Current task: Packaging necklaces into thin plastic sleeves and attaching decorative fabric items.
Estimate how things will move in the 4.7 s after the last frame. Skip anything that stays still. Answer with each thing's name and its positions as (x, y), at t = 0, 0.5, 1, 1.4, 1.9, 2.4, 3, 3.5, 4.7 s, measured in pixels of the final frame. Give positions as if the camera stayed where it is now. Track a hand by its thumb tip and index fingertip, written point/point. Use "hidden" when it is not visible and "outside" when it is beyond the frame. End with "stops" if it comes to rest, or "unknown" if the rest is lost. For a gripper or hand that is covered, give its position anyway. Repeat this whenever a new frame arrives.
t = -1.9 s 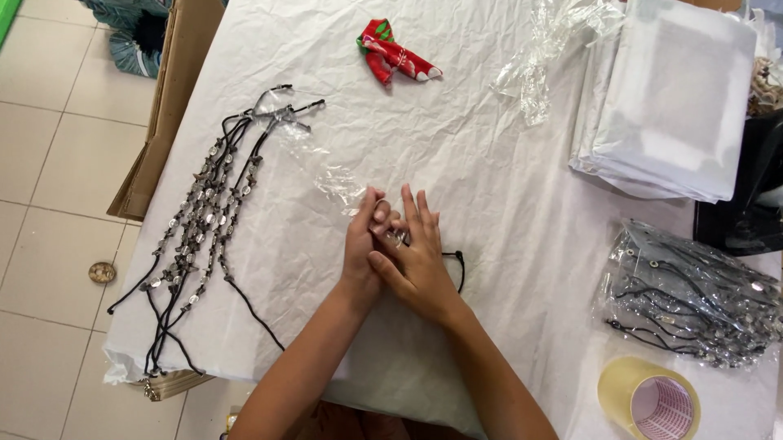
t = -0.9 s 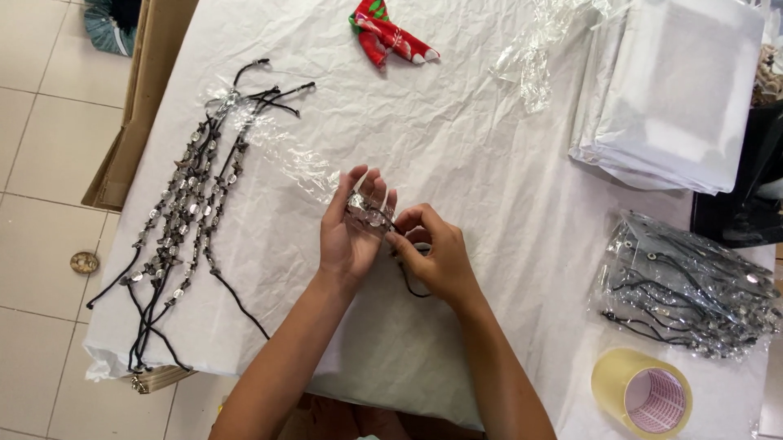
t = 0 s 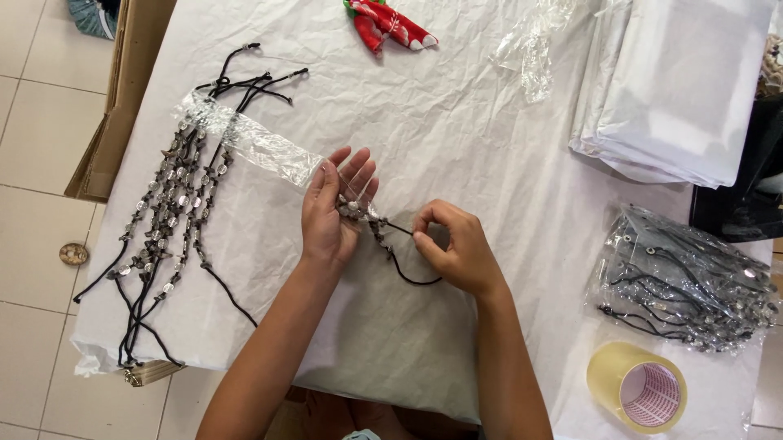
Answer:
black cord necklace with silver beads: (377, 227) (376, 222) (421, 223) (412, 228) (411, 228) (406, 215) (406, 205) (407, 208) (400, 210)
thin clear plastic sleeve: (274, 153) (282, 152) (306, 158) (303, 157) (287, 175) (300, 113) (291, 124) stops
left hand: (327, 165)/(346, 152) (331, 164)/(351, 153) (399, 196)/(386, 172) (399, 201)/(382, 173) (376, 181)/(360, 167) (387, 183)/(362, 169) (376, 180)/(368, 172) (393, 193)/(370, 171) (382, 174)/(368, 173)
right hand: (411, 233)/(418, 237) (374, 235)/(379, 213) (417, 204)/(425, 194) (418, 207)/(420, 198) (429, 197)/(433, 174) (402, 242)/(413, 233) (404, 216)/(415, 192) (420, 214)/(429, 209) (380, 211)/(407, 167)

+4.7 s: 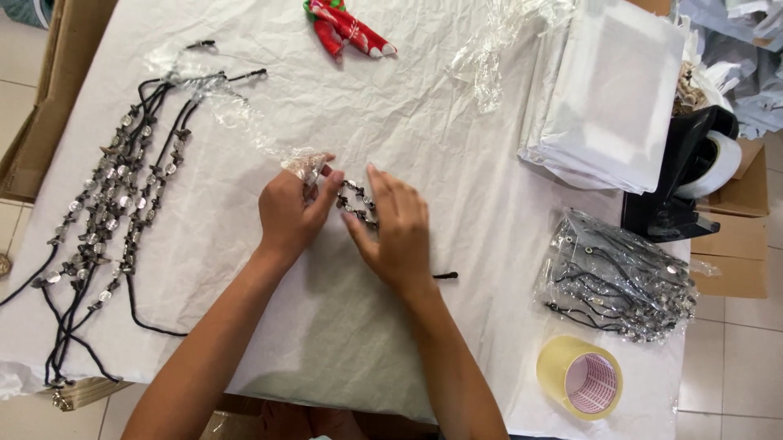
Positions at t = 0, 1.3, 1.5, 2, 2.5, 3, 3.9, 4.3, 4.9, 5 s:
black cord necklace with silver beads: (362, 210) (364, 204) (363, 204) (384, 212) (389, 222) (385, 225) (378, 220) (379, 213) (375, 223) (376, 222)
thin clear plastic sleeve: (248, 122) (246, 138) (251, 145) (289, 159) (288, 151) (292, 140) (298, 139) stops
left hand: (344, 175)/(330, 174) (287, 154)/(315, 126) (292, 156)/(319, 128) (364, 212)/(361, 186) (348, 196)/(345, 180) (353, 197)/(349, 193) (358, 203)/(354, 203) stops
right hand: (342, 211)/(368, 168) (359, 205)/(353, 209) (362, 204)/(349, 205) (361, 205)/(364, 205) (386, 198)/(381, 189) (380, 205)/(387, 201) (370, 209)/(379, 207) (367, 210)/(379, 188) (363, 213)/(378, 214) (362, 213)/(378, 214)

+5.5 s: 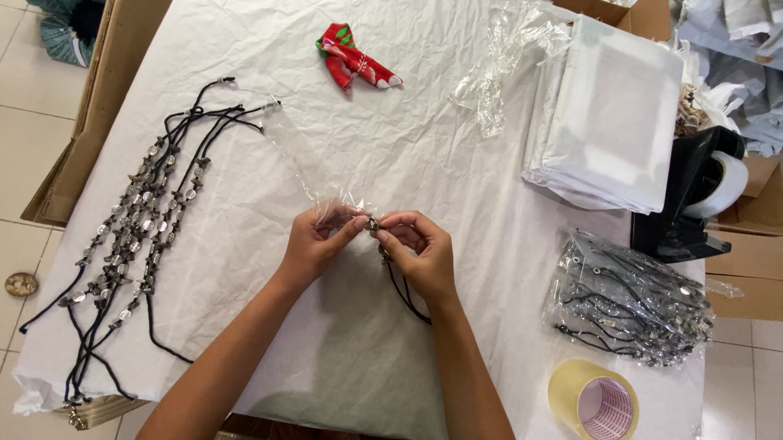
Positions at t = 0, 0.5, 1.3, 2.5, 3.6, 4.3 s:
black cord necklace with silver beads: (384, 251) (384, 247) (377, 238) (371, 226) (368, 221) (366, 222)

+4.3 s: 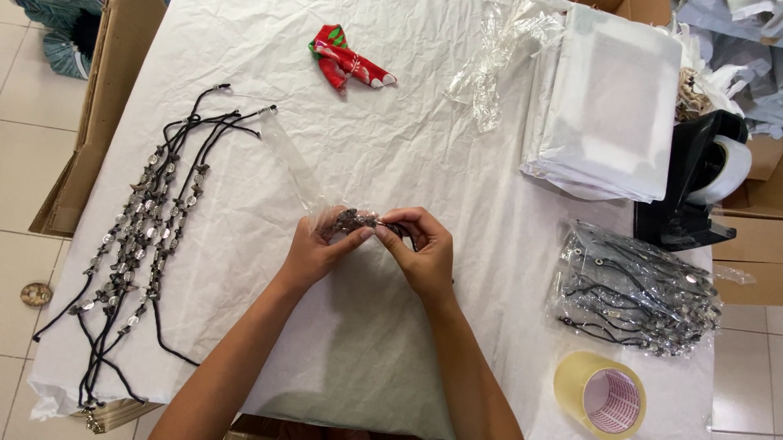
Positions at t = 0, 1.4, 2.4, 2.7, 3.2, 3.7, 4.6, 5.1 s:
black cord necklace with silver beads: (363, 222) (351, 218) (357, 226) (402, 208) (417, 213) (410, 227) stops
thin clear plastic sleeve: (300, 177) (300, 176) (294, 185) (301, 181) (329, 196) (317, 221) (316, 233) (313, 229)
left hand: (378, 230)/(372, 225) (369, 221)/(363, 214) (378, 239)/(369, 183) (318, 195)/(335, 171) (307, 208)/(208, 199) (408, 237)/(413, 205) (400, 231)/(404, 213) (405, 232)/(400, 222)
right hand: (376, 228)/(384, 216) (375, 231)/(380, 221) (381, 225)/(386, 218) (428, 206)/(432, 205) (436, 208)/(445, 204) (422, 218)/(432, 215) (414, 236)/(419, 222) (429, 240)/(425, 224)

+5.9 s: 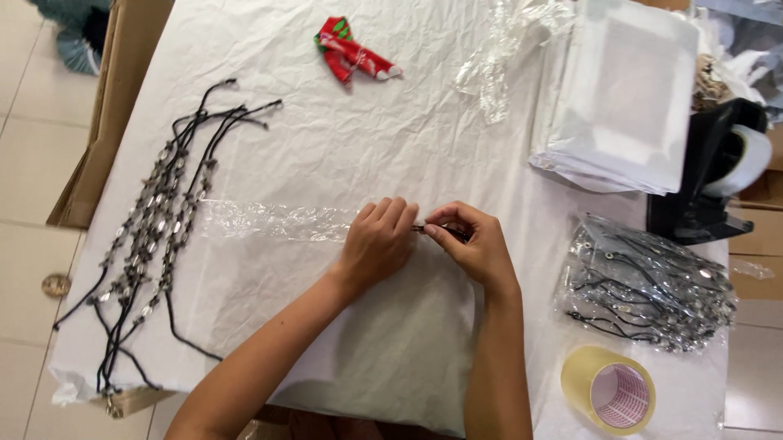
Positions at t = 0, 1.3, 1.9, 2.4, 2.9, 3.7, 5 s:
black cord necklace with silver beads: (414, 229) (414, 221) (421, 227) (419, 230) (415, 226) (434, 253) (428, 241)
thin clear plastic sleeve: (316, 224) (355, 235) (358, 236) (362, 237) (358, 234) (420, 256) (428, 241)
left hand: (411, 229)/(414, 213) (419, 238)/(397, 207) (416, 239)/(400, 220) (416, 243)/(402, 221) (418, 239)/(401, 216) (414, 310)/(434, 266) (439, 210)/(463, 225)
right hand: (424, 228)/(427, 223) (462, 210)/(464, 209) (461, 229)/(458, 221) (478, 224)/(483, 211) (451, 225)/(465, 214) (493, 234)/(492, 224) (487, 205)/(473, 204)

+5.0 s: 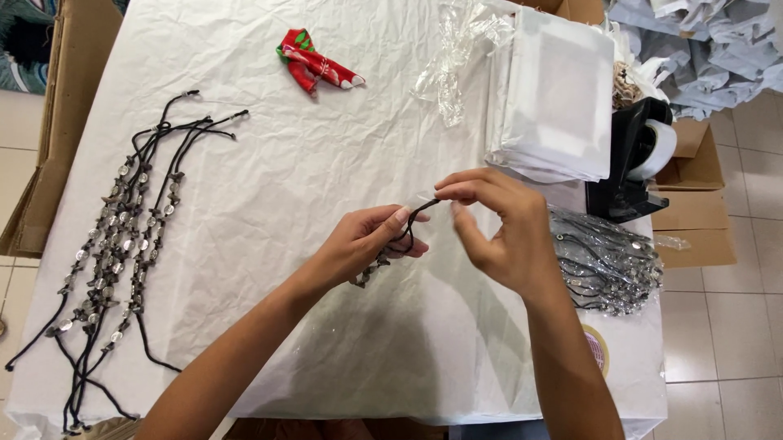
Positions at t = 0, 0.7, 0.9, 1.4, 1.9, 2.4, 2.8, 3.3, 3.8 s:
black cord necklace with silver beads: (399, 238) (402, 232) (412, 241) (424, 241) (406, 263) (394, 273) (386, 279) (369, 281) (362, 280)
thin clear plastic sleeve: (399, 238) (407, 226) (417, 231) (440, 224) (437, 229) (425, 246) (413, 255) (403, 250) (399, 255)
left hand: (406, 209)/(428, 221) (412, 240)/(415, 236) (409, 260)/(423, 253) (410, 281)/(420, 267) (404, 269)/(417, 282) (396, 289)/(405, 288) (388, 297)/(393, 299) (370, 302)/(371, 307) (363, 297)/(360, 301)
right hand: (449, 200)/(437, 200) (441, 198)/(445, 187) (462, 188)/(459, 178) (518, 179)/(529, 180) (572, 148)/(640, 71) (406, 246)/(404, 244) (431, 227)/(405, 233) (432, 211)/(429, 216) (451, 208)/(448, 218)

